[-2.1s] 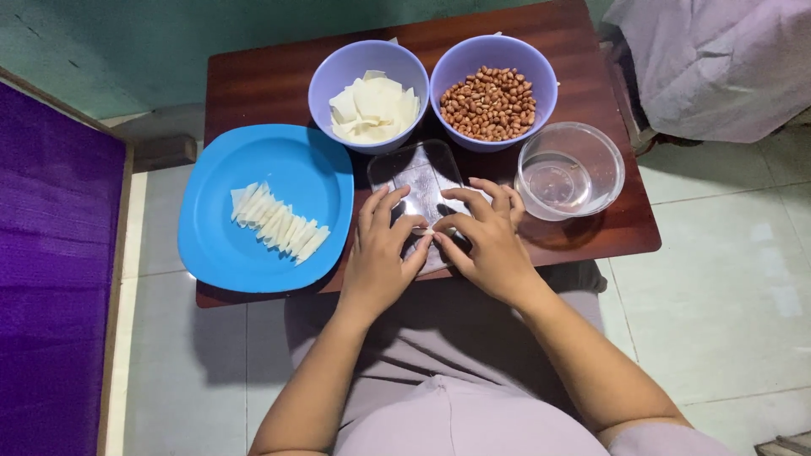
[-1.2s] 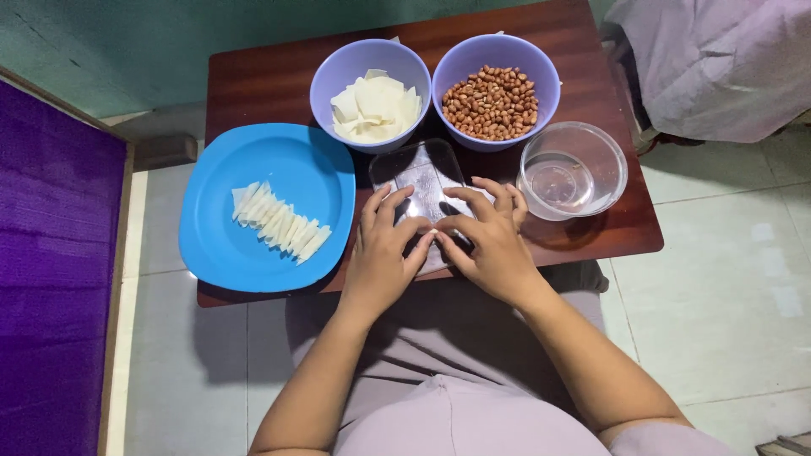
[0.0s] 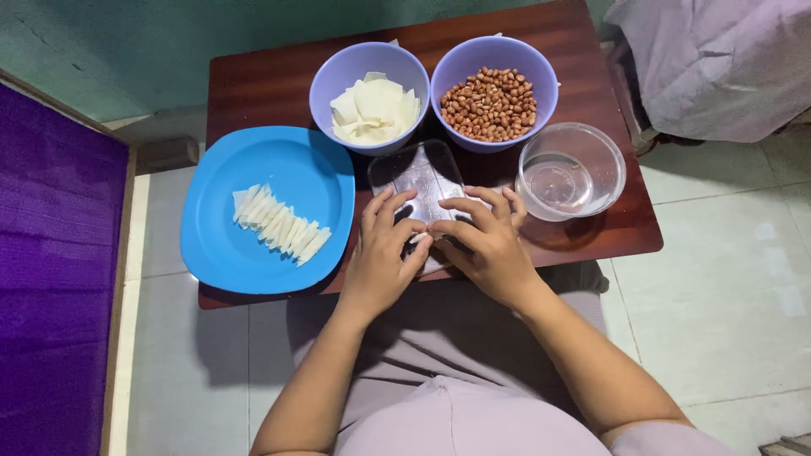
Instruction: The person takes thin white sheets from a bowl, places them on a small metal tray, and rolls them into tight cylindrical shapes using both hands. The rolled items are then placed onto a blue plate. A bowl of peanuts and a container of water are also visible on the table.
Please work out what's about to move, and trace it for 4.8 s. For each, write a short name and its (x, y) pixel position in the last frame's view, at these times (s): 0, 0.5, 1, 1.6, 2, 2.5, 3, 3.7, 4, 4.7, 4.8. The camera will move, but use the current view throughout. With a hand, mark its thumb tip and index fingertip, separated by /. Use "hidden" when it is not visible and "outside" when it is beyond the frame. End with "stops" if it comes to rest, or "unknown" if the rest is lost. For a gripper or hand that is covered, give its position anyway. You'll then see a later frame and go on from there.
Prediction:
thin white wrapper sheet: (427, 234) (426, 233) (429, 234) (431, 236) (417, 244) (266, 243) (215, 204) (237, 203) stops
left hand: (432, 238)/(422, 235) (440, 243)/(427, 230) (432, 236)/(425, 236) (432, 243)/(433, 229) (417, 252)/(416, 240) (268, 250)/(261, 245) (214, 207)/(211, 206) (227, 206)/(221, 212) stops
right hand: (440, 242)/(434, 230) (439, 238)/(436, 231) (437, 239)/(436, 234) (436, 237)/(436, 233) (421, 243)/(419, 240) (272, 246)/(271, 238) (219, 199)/(219, 195) (232, 196)/(237, 193) (234, 197)/(236, 192) stops

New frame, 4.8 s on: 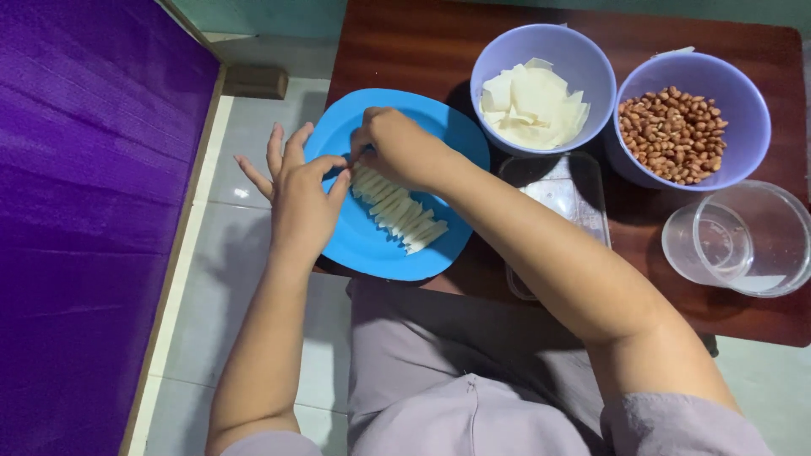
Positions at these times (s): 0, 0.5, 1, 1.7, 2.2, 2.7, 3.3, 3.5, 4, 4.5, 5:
thin white wrapper sheet: hidden hidden hidden (591, 217) (567, 255) (568, 252) (571, 250) (574, 249) (573, 251) (571, 263) (569, 265)
left hand: (348, 172)/(344, 171) (447, 150)/(446, 142) (495, 73)/(494, 69) (577, 210)/(582, 207) outside unknown
right hand: (360, 156)/(356, 155) (563, 107)/(542, 98) (491, 108)/(522, 95) (596, 210)/(587, 205) (574, 271)/(568, 264) (570, 274)/(569, 260) (581, 262)/(582, 247) (586, 257)/(585, 246) (566, 274)/(576, 249) (584, 267)/(583, 252) (582, 269)/(580, 254)

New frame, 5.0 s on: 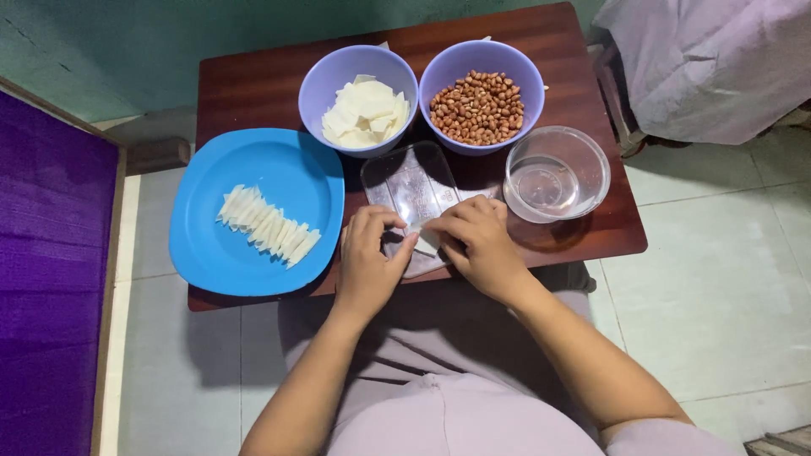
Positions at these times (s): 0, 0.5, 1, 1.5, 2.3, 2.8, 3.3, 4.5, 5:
thin white wrapper sheet: (422, 239) (423, 235) (427, 238) (435, 229) (435, 229) (435, 229) (429, 236) stops
left hand: (416, 236)/(404, 233) (421, 234)/(419, 218) (428, 247)/(429, 224) (459, 145)/(456, 139) (455, 96)/(468, 103) (440, 224)/(439, 210) (425, 251)/(426, 230) (428, 258)/(423, 250) (428, 265)/(425, 256)
right hand: (440, 240)/(429, 228) (434, 236)/(424, 222) (435, 241)/(435, 227) (515, 133)/(506, 120) (496, 98)/(501, 108) (465, 220)/(468, 206) (433, 243)/(434, 239) (433, 251)/(429, 241) (434, 252)/(429, 244)

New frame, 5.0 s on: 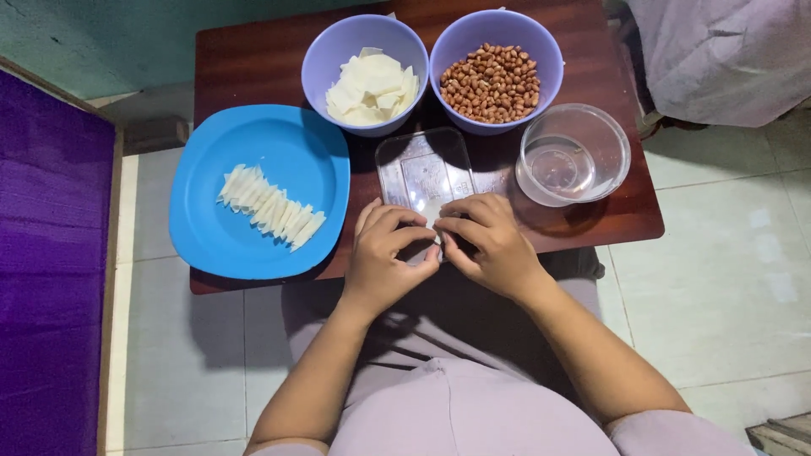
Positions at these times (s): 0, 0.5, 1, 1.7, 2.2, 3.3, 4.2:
left hand: (436, 248)/(433, 239) (438, 245)/(434, 237) (437, 235)/(436, 232) (428, 238)/(429, 236) (429, 236)/(429, 231) stops

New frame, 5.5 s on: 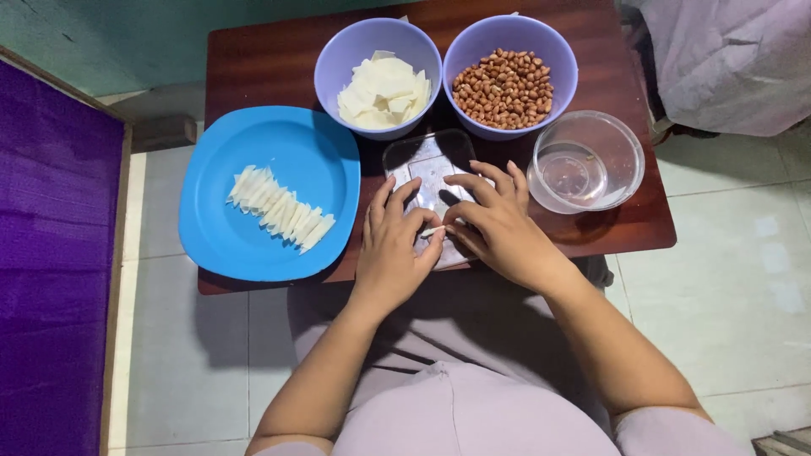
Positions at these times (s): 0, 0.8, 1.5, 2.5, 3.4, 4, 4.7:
thin white wrapper sheet: (435, 229) (435, 225) (433, 222) (435, 218) (444, 213) (438, 218) (437, 220)

